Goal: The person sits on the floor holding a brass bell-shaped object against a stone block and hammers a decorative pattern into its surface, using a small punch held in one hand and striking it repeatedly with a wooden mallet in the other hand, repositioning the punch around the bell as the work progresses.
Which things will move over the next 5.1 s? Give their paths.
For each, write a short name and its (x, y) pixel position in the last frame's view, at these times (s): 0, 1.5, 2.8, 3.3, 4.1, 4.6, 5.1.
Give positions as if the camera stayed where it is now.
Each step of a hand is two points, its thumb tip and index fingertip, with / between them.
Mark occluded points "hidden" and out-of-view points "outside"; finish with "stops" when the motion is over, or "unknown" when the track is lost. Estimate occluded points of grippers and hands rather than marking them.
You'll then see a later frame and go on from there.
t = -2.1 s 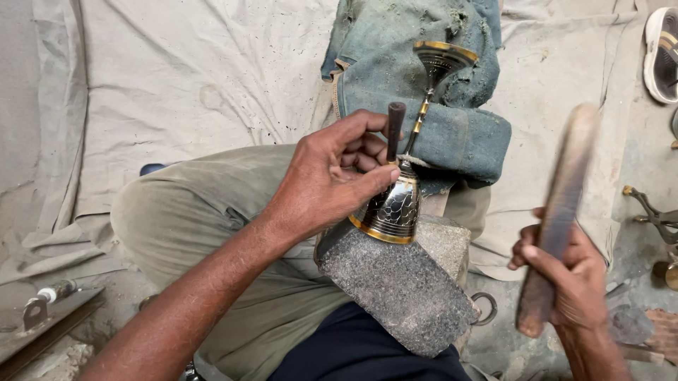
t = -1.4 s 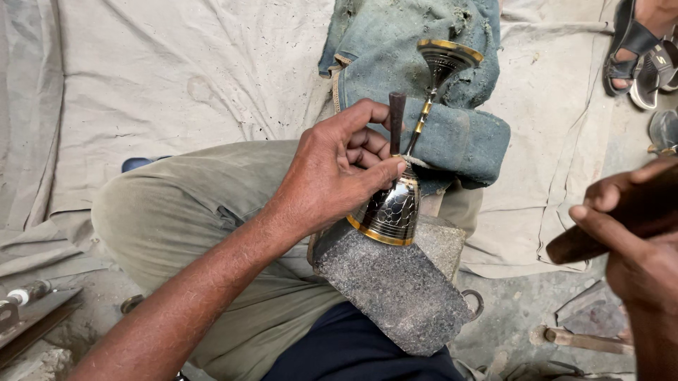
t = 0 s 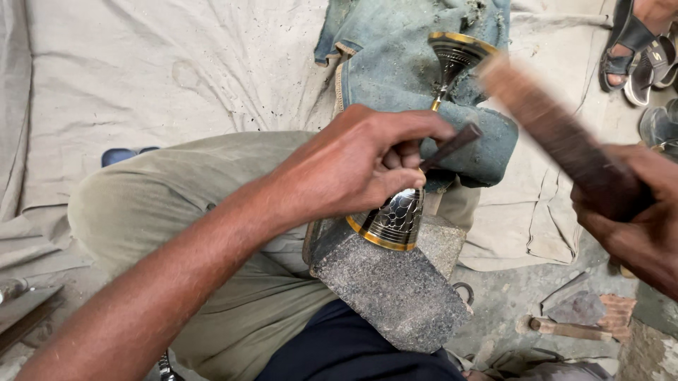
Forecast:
wooden mallet stick: (565, 138) (636, 237) (552, 34) (449, 96) (405, 130) (377, 107) (574, 98)
dark metal punch: (449, 148) (482, 197) (410, 157) (365, 183) (355, 207) (357, 191) (408, 179)
left hand: (413, 179)/(441, 143) (445, 218)/(495, 181) (412, 201)/(406, 148) (398, 210)/(372, 191) (393, 218)/(364, 217) (396, 211)/(372, 201) (424, 222)/(413, 189)
right hand: (580, 210)/(584, 189) (557, 242)/(575, 239) (634, 98)/(612, 26) (612, 90)/(535, 60) (599, 131)/(510, 73) (570, 122)/(474, 71) (633, 156)/(613, 111)

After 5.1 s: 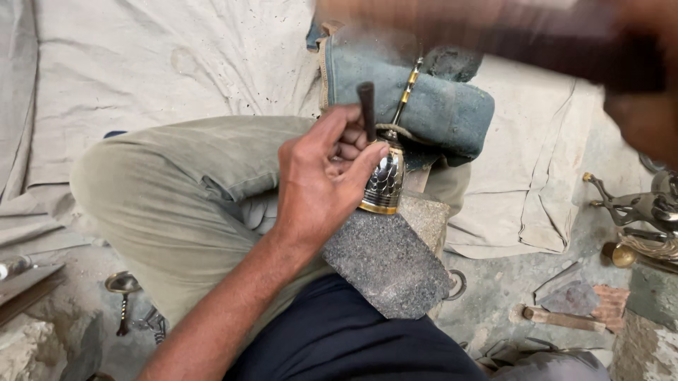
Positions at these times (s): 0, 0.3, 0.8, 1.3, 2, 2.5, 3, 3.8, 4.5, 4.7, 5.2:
wooden mallet stick: (498, 32) (443, 125) (465, 139) (451, 133) (454, 127) (436, 130) (479, 220) (464, 224) (457, 220) (456, 213) (455, 233)
dark metal punch: (368, 112) (322, 143) (328, 168) (321, 159) (334, 166) (345, 176) (324, 153) (53, 63) hidden hidden hidden
left hand: (382, 151)/(372, 121) (327, 166)/(327, 130) (333, 179)/(335, 148) (329, 177)/(329, 151) (336, 179)/(334, 156) (362, 186)/(351, 166) (342, 167)/(336, 150) (78, 107)/(62, 77) (216, 124)/(212, 115) (216, 123)/(213, 115) (200, 104)/(197, 97)
right hand: (546, 80)/(528, 40) (449, 221)/(435, 169) (434, 217)/(427, 166) (428, 205)/(419, 158) (437, 209)/(426, 157) (434, 212)/(429, 159) (455, 242)/(470, 211) (447, 236)/(447, 226) (438, 234)/(438, 223) (435, 229)/(437, 215) (434, 238)/(441, 219)

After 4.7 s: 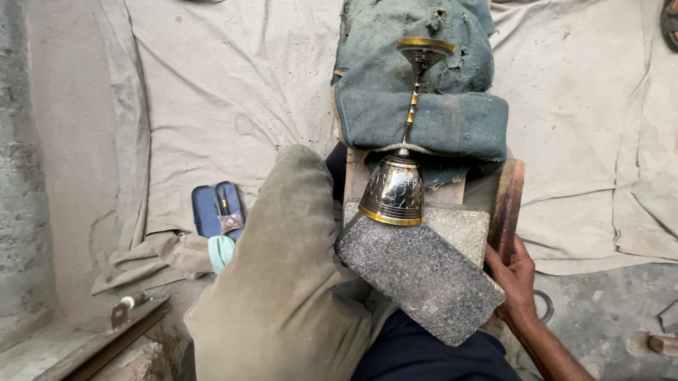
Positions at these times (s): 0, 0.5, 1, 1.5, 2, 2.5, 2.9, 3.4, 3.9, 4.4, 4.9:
wooden mallet stick: (504, 224) (508, 247) (511, 241) (620, 175) hidden hidden hidden (520, 264) (520, 264) (495, 263) (588, 177)
reddish-brown punch: hidden hidden (311, 205) (382, 150) (331, 168) (358, 155) (351, 152) (354, 155) (355, 159) (385, 187) (379, 161)
engraved black and brass goblet: (403, 156) (403, 156) (403, 156) (403, 156) (403, 156) (408, 140) (404, 134) (402, 139) (400, 143) (397, 134) (397, 134)
worn blue denim cloth: (418, 83) (418, 83) (418, 83) (418, 83) (418, 83) (418, 83) (415, 55) (419, 59) (420, 64) (417, 81) (417, 81)
left hand: (263, 169)/(260, 163) (243, 155)/(240, 150) (322, 220)/(316, 191) (390, 174)/(391, 137) (345, 180)/(344, 171) (419, 201)/(368, 140) (410, 192)/(374, 126) (411, 194)/(374, 142) (403, 198)/(375, 158) (374, 203)/(386, 179) (381, 186)/(380, 143)
right hand: (485, 245)/(486, 230) (486, 255)/(492, 233) (487, 253)/(491, 238) (577, 232)/(597, 190) (501, 249)/(521, 219) (478, 172)/(500, 121) (451, 144)/(468, 66) (453, 150)/(472, 80) (467, 158)/(500, 81) (478, 274)/(502, 217) (531, 258)/(554, 235)

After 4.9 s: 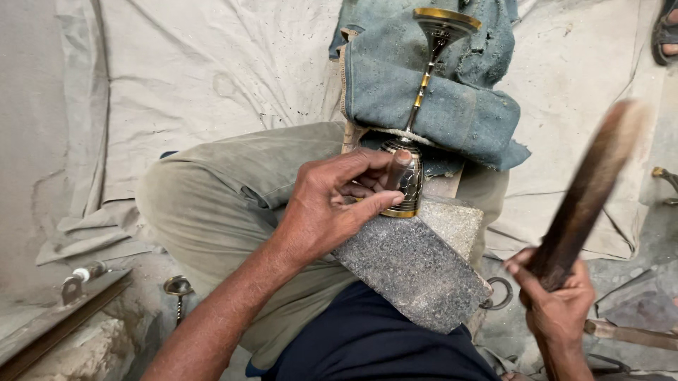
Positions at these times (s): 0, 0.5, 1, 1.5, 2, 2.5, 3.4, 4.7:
wooden mallet stick: (583, 201) (590, 187) (536, 93) (557, 76) (457, 109) (584, 69) (622, 128) (572, 73)
reddish-brown punch: (396, 174) (396, 161) (395, 156) (385, 152) (382, 152) (381, 150) (424, 155) (420, 150)
left hand: (395, 200)/(399, 154) (392, 194)/(400, 139) (388, 191)/(390, 145) (383, 185)/(386, 138) (377, 184)/(381, 138) (378, 184)/(378, 140) (427, 186)/(432, 138) (431, 175)/(413, 135)
right hand: (514, 268)/(538, 248) (535, 196)/(554, 172) (577, 145)/(561, 141) (530, 157)/(525, 122) (538, 158)/(522, 119) (553, 135)/(554, 108) (558, 193)/(572, 171) (563, 146)/(558, 132)

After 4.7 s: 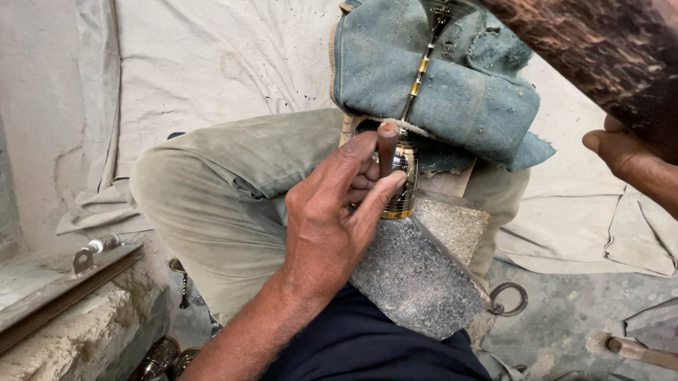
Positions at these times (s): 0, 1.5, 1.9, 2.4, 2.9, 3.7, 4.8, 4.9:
wooden mallet stick: (604, 58) (614, 136) (623, 144) (559, 183) (562, 173) (636, 234) (512, 232) (520, 232)
reddish-brown punch: (387, 151) (431, 169) (434, 172) (426, 174) (429, 168) (423, 166) (327, 235) (319, 209)
left hand: (400, 182)/(378, 134) (414, 203)/(427, 153) (414, 202)/(431, 153) (415, 203)/(435, 155) (409, 201)/(428, 151) (405, 199)/(420, 147) (347, 262)/(328, 213) (342, 237)/(328, 202)
right hand: (589, 148)/(584, 131) (571, 223)/(574, 163) (570, 224)/(569, 175) (573, 226)/(571, 175) (565, 211)/(574, 191) (616, 183)/(625, 182) (488, 239)/(495, 215) (493, 237)/(498, 216)

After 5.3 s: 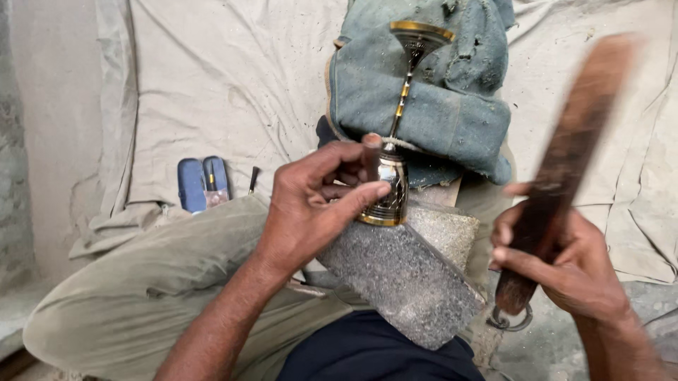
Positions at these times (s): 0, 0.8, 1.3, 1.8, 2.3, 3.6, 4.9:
wooden mallet stick: (561, 175) (537, 108) (535, 71) (528, 107) (558, 80) (535, 135) (478, 58)
reddish-brown punch: (371, 161) (409, 124) (412, 123) (411, 121) (411, 128) (409, 131) (400, 118)
left hand: (381, 189)/(375, 146) (407, 162)/(419, 104) (409, 158)/(417, 102) (406, 159)/(412, 101) (405, 166)/(412, 109) (400, 168)/(409, 111) (411, 144)/(396, 106)
right hand: (503, 248)/(515, 193) (549, 171)/(556, 144) (559, 138)/(564, 104) (561, 154)/(558, 129) (566, 159)/(558, 129) (578, 173)/(580, 167) (545, 96)/(517, 45)

